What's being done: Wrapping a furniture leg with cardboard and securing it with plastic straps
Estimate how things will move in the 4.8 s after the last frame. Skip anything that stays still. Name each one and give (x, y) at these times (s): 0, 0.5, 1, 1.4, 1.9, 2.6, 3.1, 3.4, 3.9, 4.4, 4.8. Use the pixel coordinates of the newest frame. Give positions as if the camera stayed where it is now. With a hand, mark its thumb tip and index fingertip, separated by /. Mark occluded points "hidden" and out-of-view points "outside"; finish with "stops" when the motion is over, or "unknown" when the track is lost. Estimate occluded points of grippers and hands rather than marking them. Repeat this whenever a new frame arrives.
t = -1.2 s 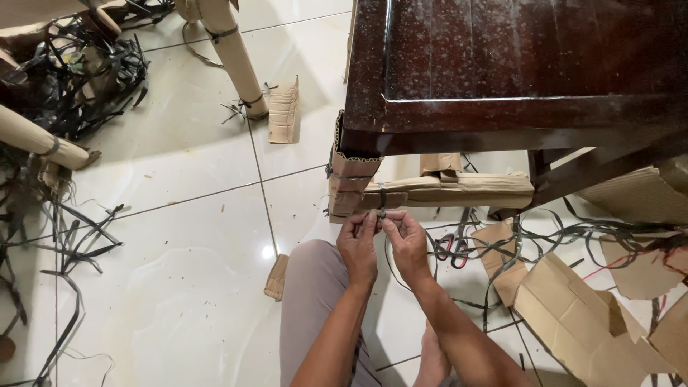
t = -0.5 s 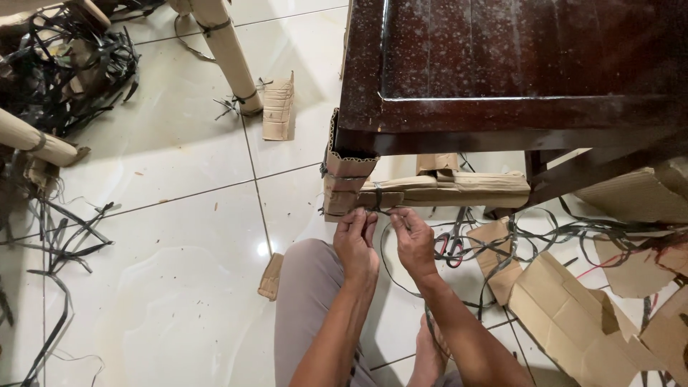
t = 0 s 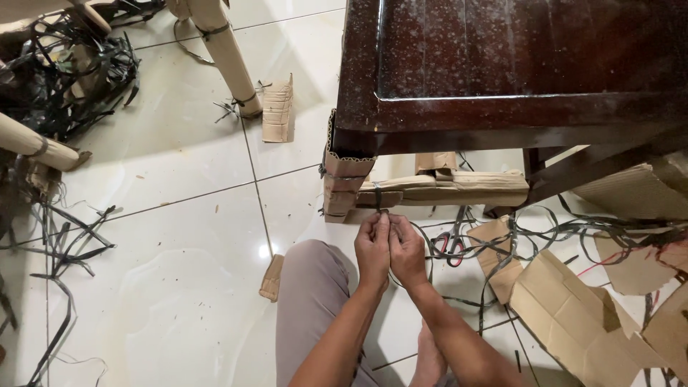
red and black scissors: (451, 239) (451, 239) (451, 239) (451, 239) (451, 239) (454, 239) (447, 243) (445, 244) (446, 245) (459, 232) (465, 264)
long black plastic strap: (426, 240) (421, 233) (421, 232) (422, 234) (405, 264) (407, 264) (409, 290) (409, 289) (410, 293) (411, 300) (407, 276)
right hand: (391, 226)/(383, 221) (394, 236)/(383, 239) (393, 244)/(385, 246) (392, 246)/(384, 248) (428, 236)/(416, 234) (440, 250)/(457, 251) (439, 251)/(457, 246) (453, 240)/(453, 233) (445, 239)/(438, 237) (461, 244)/(463, 231) (472, 278)/(461, 264)

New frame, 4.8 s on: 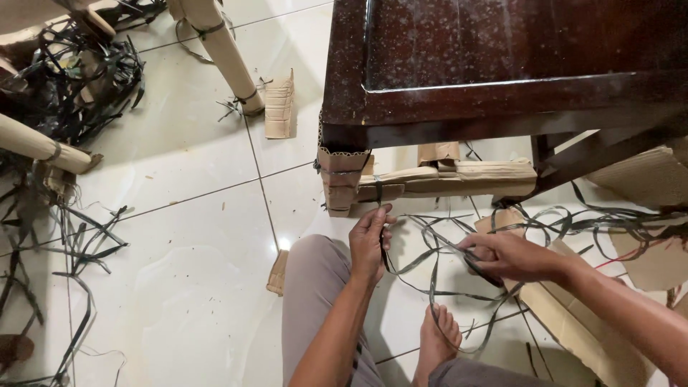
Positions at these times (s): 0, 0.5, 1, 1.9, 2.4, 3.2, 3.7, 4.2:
red and black scissors: (464, 255) (437, 249) (432, 232) (425, 223) stops
left hand: (382, 210)/(388, 207) (378, 212)/(379, 214) (378, 214)/(379, 217) (375, 215)/(377, 217) (379, 214)/(379, 215) (380, 216)/(380, 215) (377, 218)/(379, 217) (381, 222)/(385, 220)
right hand: (474, 269)/(463, 255) (448, 273)/(434, 252) (439, 255)/(425, 238) (428, 244)/(415, 227) (432, 242)/(416, 225) (430, 239)/(415, 223) (429, 240)/(414, 224) (435, 238)/(420, 222)

